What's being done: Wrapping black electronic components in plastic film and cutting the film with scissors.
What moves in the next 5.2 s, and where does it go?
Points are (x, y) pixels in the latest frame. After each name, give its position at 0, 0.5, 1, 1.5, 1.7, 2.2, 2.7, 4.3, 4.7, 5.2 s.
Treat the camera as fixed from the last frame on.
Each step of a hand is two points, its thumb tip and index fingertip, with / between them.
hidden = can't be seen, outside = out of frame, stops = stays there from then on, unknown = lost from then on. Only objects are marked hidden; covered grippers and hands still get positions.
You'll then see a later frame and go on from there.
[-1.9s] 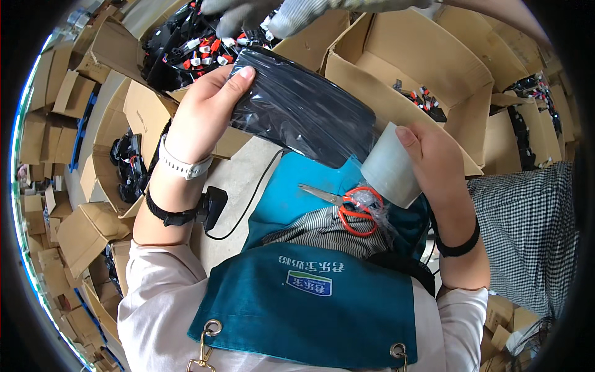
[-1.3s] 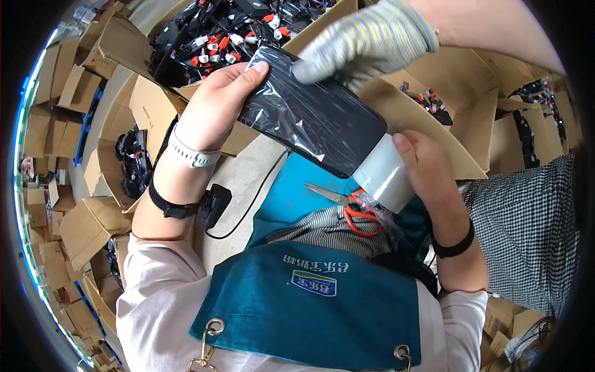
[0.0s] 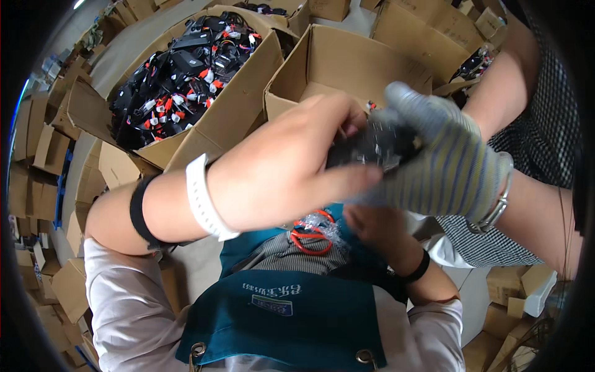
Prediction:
black display unit with cable: (374, 149) (495, 229) stops
left hand: (358, 172)/(354, 127) (234, 194)/(232, 170) (285, 226)/(290, 202) (309, 196)/(319, 151) (319, 192)/(328, 144) (316, 184)/(277, 99) outside/(396, 356) (368, 269)/(398, 248) (398, 306)/(441, 288) (370, 321)/(414, 293)
right hand: (350, 218)/(352, 196) (362, 225)/(366, 224) (354, 231)/(359, 230) (344, 237)/(347, 233) (350, 238)/(354, 234) (346, 232)/(350, 229) (359, 235)/(363, 231) (394, 280)/(402, 267) (386, 284)/(402, 274) (386, 282)/(402, 273)

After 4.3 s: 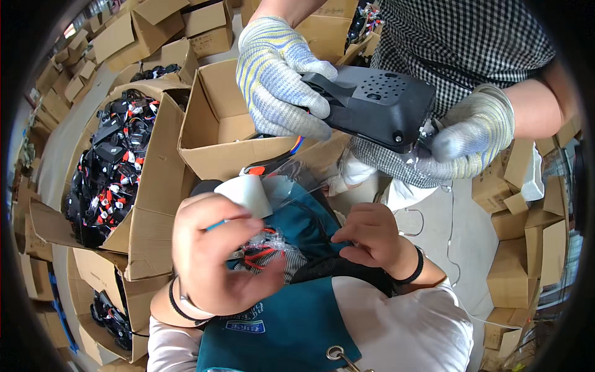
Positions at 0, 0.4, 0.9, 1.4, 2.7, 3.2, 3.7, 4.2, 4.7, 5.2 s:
left hand: (276, 253)/(257, 222) (327, 273)/(336, 238) (310, 298)/(316, 255) (315, 302)/(322, 274) outside outside outside (312, 220)/(278, 155) (268, 217)/(260, 195) (308, 164)/(311, 160)
right hand: (335, 253)/(337, 238) (330, 260)/(339, 244) (327, 258)/(337, 243) (330, 260)/(333, 241) (334, 260)/(338, 243) (335, 261)/(341, 240) (336, 264)/(341, 239) (378, 203)/(378, 199) (325, 222)/(335, 213) (329, 200)/(335, 193)

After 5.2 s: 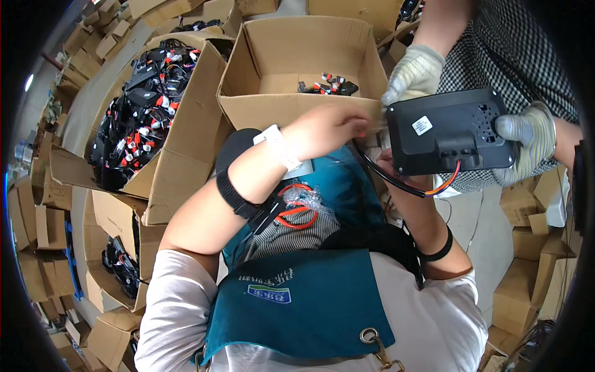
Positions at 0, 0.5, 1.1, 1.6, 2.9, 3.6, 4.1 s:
red-handled scissors: (291, 206) (291, 206) (291, 206) (291, 206) (298, 239) (420, 272) (403, 239)
left hand: (359, 121)/(362, 118) (379, 127)/(379, 126) (382, 123)/(385, 131) (289, 187)/(291, 182) (356, 291)/(355, 275) (389, 163)/(387, 149) (392, 185)/(391, 167)
right hand: (376, 162)/(383, 156) (386, 164)/(388, 161) (386, 177)/(383, 172) (395, 200)/(390, 192) (365, 284)/(348, 263) (405, 311)/(429, 290) (413, 243)/(411, 275)

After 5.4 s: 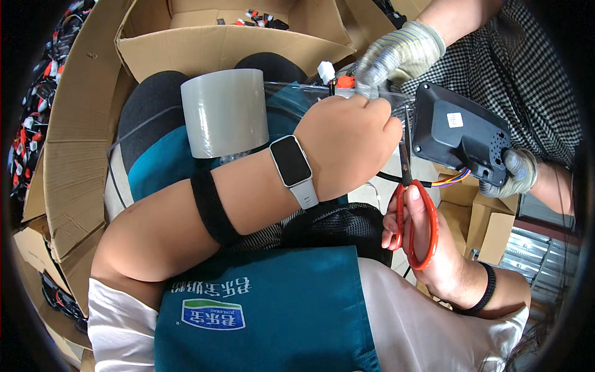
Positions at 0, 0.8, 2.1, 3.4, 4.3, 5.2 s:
red-handled scissors: (408, 191) (409, 166) (246, 183) (325, 209) hidden hidden
left hand: (381, 144)/(379, 136) (376, 147)/(377, 136) (266, 111)/(273, 74) (452, 87)/(438, 100) (462, 135)/(444, 128) (443, 133)/(429, 134)
right hand: (410, 183)/(393, 216) (410, 157)/(394, 194) (261, 219)/(245, 201) (455, 175)/(423, 144) (418, 189)/(434, 152) (461, 151)/(453, 135)

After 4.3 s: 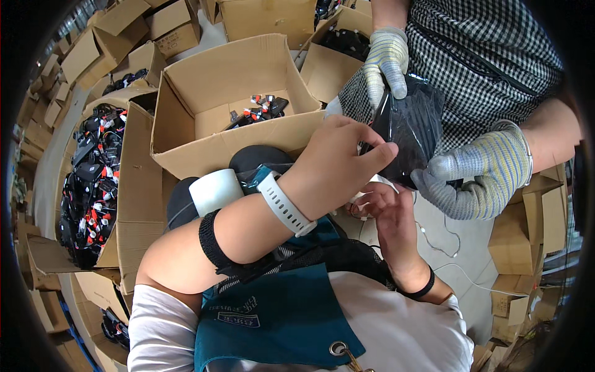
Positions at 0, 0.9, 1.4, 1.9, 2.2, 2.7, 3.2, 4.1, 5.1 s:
black display unit with cable: (404, 132) (404, 132) (408, 143) (407, 148) (402, 152) (404, 156) (407, 157) (406, 158) (395, 156)
left hand: (384, 151)/(373, 152) (359, 161)/(349, 168) (352, 179)/(347, 181) (367, 169)/(354, 169) (372, 172)/(366, 176) (366, 176)/(364, 180) (363, 176)/(360, 186) (364, 176)/(360, 188) (355, 180)/(342, 181)
right hand: (370, 220)/(377, 179) (428, 158)/(416, 145) (457, 176)/(435, 159) (456, 149)/(420, 135) (454, 153)/(414, 134) (449, 163)/(413, 145) (443, 177)/(415, 158) (462, 192)/(417, 163) (424, 189)/(393, 181)

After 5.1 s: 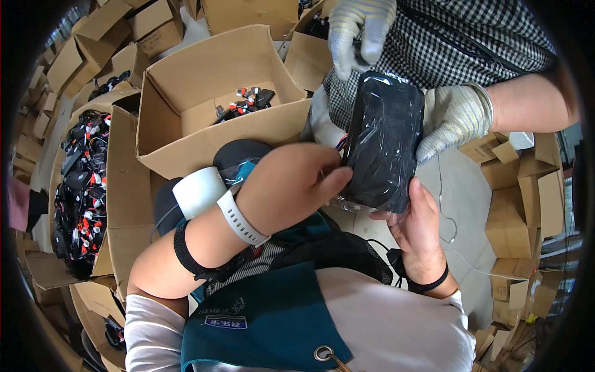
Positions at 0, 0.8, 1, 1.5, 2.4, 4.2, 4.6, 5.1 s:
black display unit with cable: (383, 141) (349, 158) (302, 187) (243, 234) (244, 235) (231, 222) (235, 218) (228, 212)
left hand: (342, 170)/(328, 171) (321, 180)/(312, 164) (262, 214)/(264, 189) (219, 265)/(215, 239) (222, 260)/(219, 239) (202, 239)/(209, 236) (200, 235)/(208, 234) (193, 233)/(202, 230)
right hand: (417, 176)/(384, 169) (361, 196)/(350, 187) (372, 224)/(367, 217) (277, 192)/(269, 173) (280, 183)/(278, 178) (269, 182)/(271, 176) (274, 172)/(273, 165) (270, 191)/(285, 193)

